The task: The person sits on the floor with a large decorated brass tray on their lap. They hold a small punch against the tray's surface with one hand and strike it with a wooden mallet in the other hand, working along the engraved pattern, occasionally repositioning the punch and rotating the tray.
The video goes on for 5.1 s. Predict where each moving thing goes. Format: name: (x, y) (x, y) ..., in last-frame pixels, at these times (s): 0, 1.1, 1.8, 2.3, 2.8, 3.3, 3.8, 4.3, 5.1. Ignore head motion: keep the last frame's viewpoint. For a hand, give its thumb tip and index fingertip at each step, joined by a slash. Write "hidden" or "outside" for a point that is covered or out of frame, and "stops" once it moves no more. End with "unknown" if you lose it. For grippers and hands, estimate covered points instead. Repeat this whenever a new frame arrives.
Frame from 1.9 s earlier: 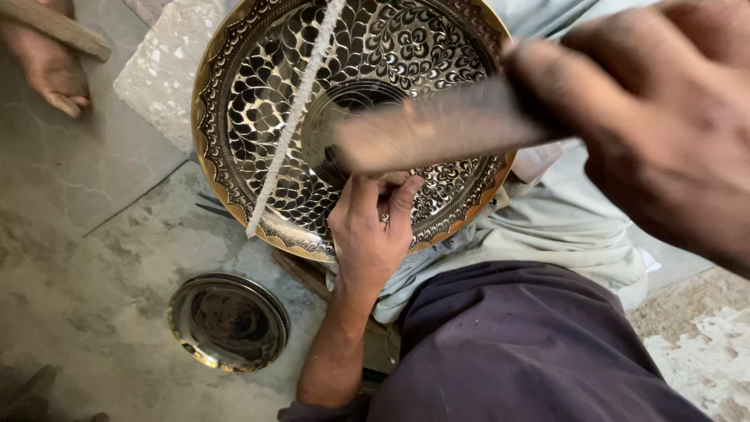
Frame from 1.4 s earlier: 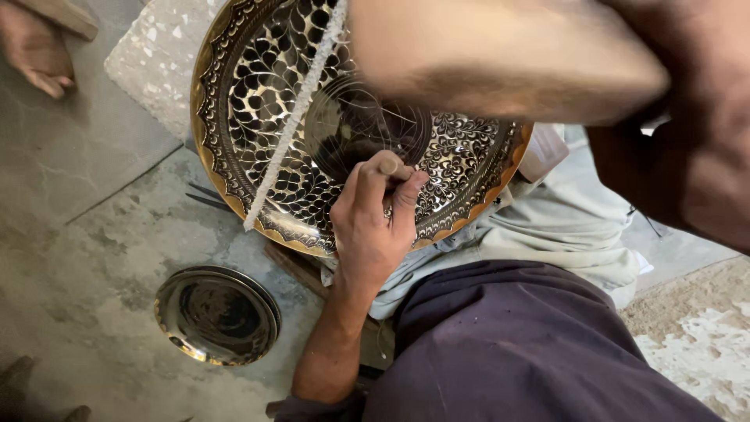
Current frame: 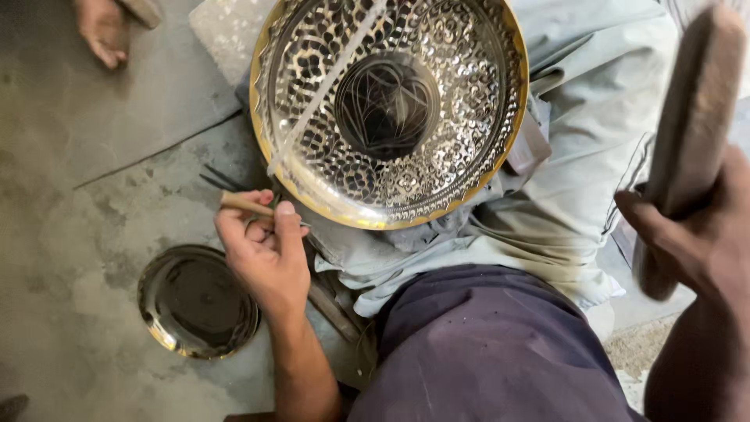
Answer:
wooden mallet: (688, 147) (668, 322) hidden hidden hidden hidden hidden hidden hidden
small metal punch: (255, 207) (322, 241) (286, 246) (279, 234) (264, 237) (263, 237) (269, 239) (269, 246) (313, 209)
left hand: (287, 203)/(257, 191) (349, 246)/(326, 227) (304, 248)/(286, 230) (295, 238)/(282, 219) (280, 240)/(268, 220) (277, 243)/(266, 223) (284, 244)/(271, 223) (285, 253)/(270, 230) (349, 218)/(313, 192)
right hand: (627, 201)/(680, 167) (689, 272)/(721, 239) (562, 228)/(581, 212) (542, 253)/(560, 241) (532, 269)/(550, 260) (531, 274)/(548, 265) (534, 271)/(549, 264) (533, 267)/(548, 259) (569, 213)/(582, 205)

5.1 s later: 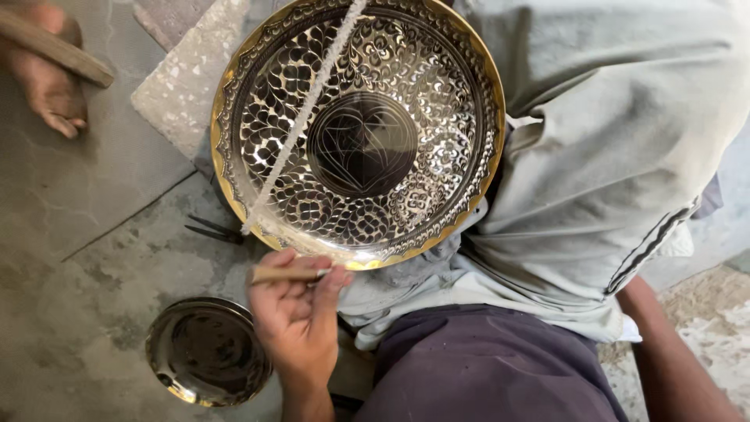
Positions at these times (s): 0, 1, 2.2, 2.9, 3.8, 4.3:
wooden mallet: hidden (691, 18) (576, 77) (590, 78) (563, 78) (553, 5)
small metal punch: (295, 274) (435, 121) (436, 129) (440, 120) (258, 246) (255, 259)
large engraved brass tray: (359, 132) (359, 132) (359, 132) (359, 132) (377, 123) (399, 106)
left hand: (335, 276)/(292, 255) (447, 138)/(435, 105) (447, 142)/(438, 110) (447, 142)/(439, 99) (310, 227)/(274, 217) (287, 247)/(260, 239)
right hand: (564, 209)/(577, 197) (628, 74)/(631, 8) (651, 86)/(616, 5) (646, 110)/(636, 55) (516, 152)/(563, 86) (542, 77)/(584, 21)

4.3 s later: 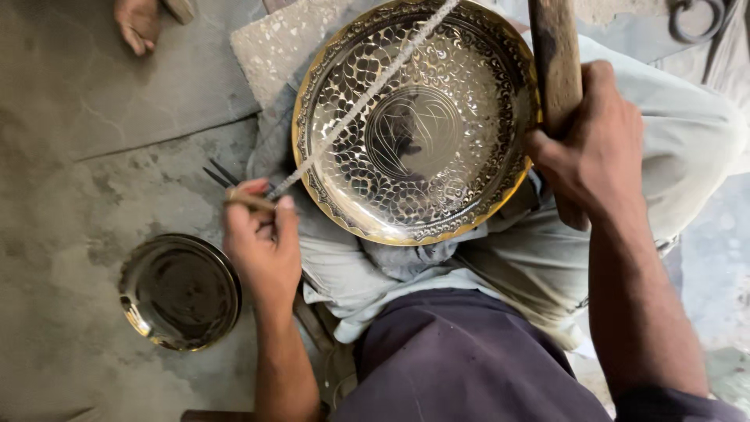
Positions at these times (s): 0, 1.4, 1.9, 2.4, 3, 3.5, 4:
wooden mallet: (559, 82) (737, 170) (675, 138) (579, 172) (660, 142) (656, 179) (590, 180)
small metal punch: (255, 202) (429, 176) (480, 171) (475, 181) (485, 178) stops
left hand: (286, 202)/(266, 188) (448, 187)/(440, 161) (473, 191)/(482, 160) (472, 195)/(476, 169) (476, 200)/(481, 168) stops
right hand: (537, 135)/(579, 102) (698, 188)/(740, 159) (625, 205)/(657, 177) (629, 189)/(609, 149) (608, 194)/(618, 160) (630, 206)/(634, 166) (627, 191)/(623, 164)

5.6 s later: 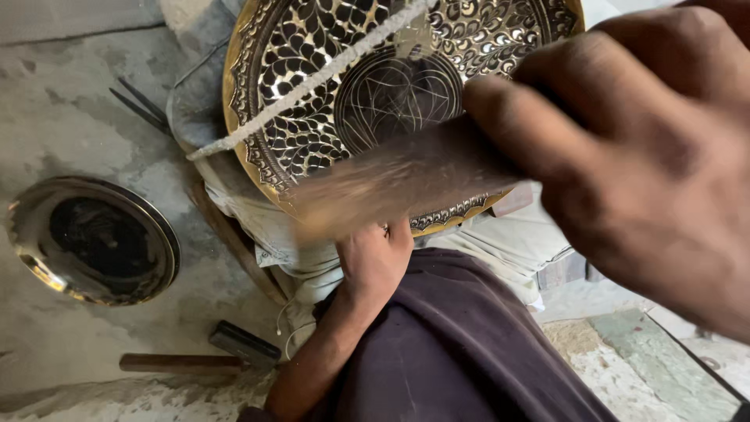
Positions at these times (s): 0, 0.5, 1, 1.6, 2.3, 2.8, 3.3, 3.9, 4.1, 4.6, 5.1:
wooden mallet: (451, 162) (425, 147) (480, 155) (542, 97) (518, 112) (516, 129) (534, 141) (535, 135) (526, 140) (529, 132) (547, 92)
small metal punch: hidden hidden hidden (398, 174) (401, 174) (405, 180) (405, 190) (405, 184) (406, 189) (395, 183) (398, 186)
left hand: (398, 195)/(386, 188) (410, 190)/(387, 187) (401, 190)/(389, 181) (424, 184)/(401, 170) (427, 188)/(405, 183) (427, 189)/(406, 184) (428, 189)/(408, 178) (427, 190)/(406, 186) (427, 192)/(408, 187) (420, 189)/(399, 183) (429, 191)/(403, 186)
right hand: (541, 134)/(464, 66) (516, 113)/(452, 47) (554, 145)/(508, 89) (606, 98)/(553, 23) (607, 126)/(560, 71) (609, 138)/(549, 81) (617, 144)/(564, 103) (624, 138)/(577, 78) (628, 153)/(571, 95) (603, 140)/(558, 91) (621, 93)/(566, 33)

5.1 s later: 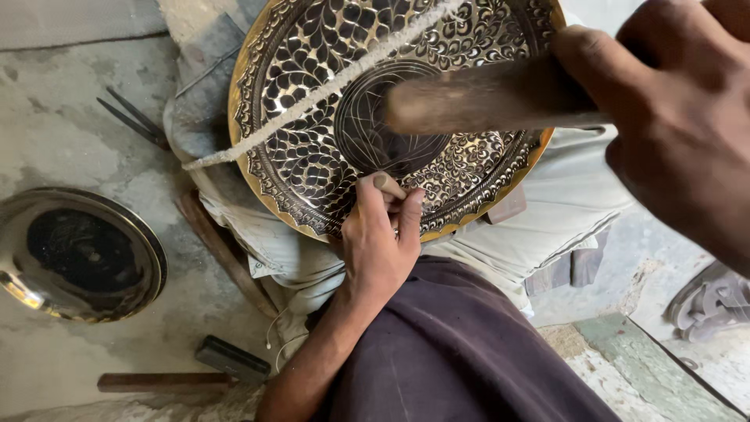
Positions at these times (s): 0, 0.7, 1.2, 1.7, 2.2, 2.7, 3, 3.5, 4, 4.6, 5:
wooden mallet: (533, 94) (548, 105) (577, 102) (559, 150) (549, 168) (566, 175) (573, 191) (606, 173) (566, 223) (569, 237) (599, 199)
small metal punch: (391, 188) (408, 180) (417, 173) (420, 172) (413, 179) (406, 168) (441, 190) (448, 191) (453, 191) (458, 197) (462, 192)
left hand: (421, 192)/(397, 187) (425, 194)/(410, 165) (429, 192)/(419, 161) (428, 193)/(421, 159) (423, 194)/(416, 162) (426, 191)/(417, 160) (432, 206)/(443, 176) (434, 208)/(448, 180) (434, 207)/(455, 181) (434, 211)/(460, 186) (443, 208)/(467, 180)
right hand: (600, 95)/(549, 39) (632, 116)/(588, 72) (584, 153)/(587, 82) (615, 169)/(590, 126) (610, 185)/(591, 151) (618, 203)/(602, 149) (612, 199)/(595, 152) (556, 232)/(598, 188) (573, 243)/(576, 192) (578, 263)/(583, 215) (582, 252)/(608, 221)

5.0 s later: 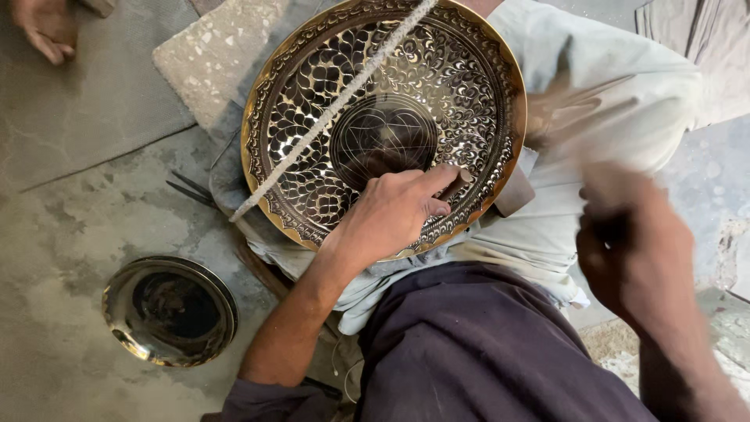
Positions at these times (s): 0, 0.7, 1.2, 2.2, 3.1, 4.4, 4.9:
wooden mallet: (592, 158) (646, 189) (625, 190) (520, 150) (493, 142) (540, 120) (517, 141)
small metal punch: (456, 183) (263, 252) (391, 170) (416, 162) (419, 169) (375, 177) (384, 179)
left hand: (443, 201)/(458, 171) (286, 254)/(261, 239) (408, 186)/(396, 156) (418, 183)/(421, 149) (414, 181)/(422, 155) (393, 188)/(375, 172) (401, 183)/(383, 164)
right hand: (590, 214)/(607, 178) (601, 217)/(634, 195) (582, 212)/(603, 188) (526, 182)/(550, 139) (516, 186)/(539, 151) (539, 196)/(575, 121) (544, 143)/(515, 113)

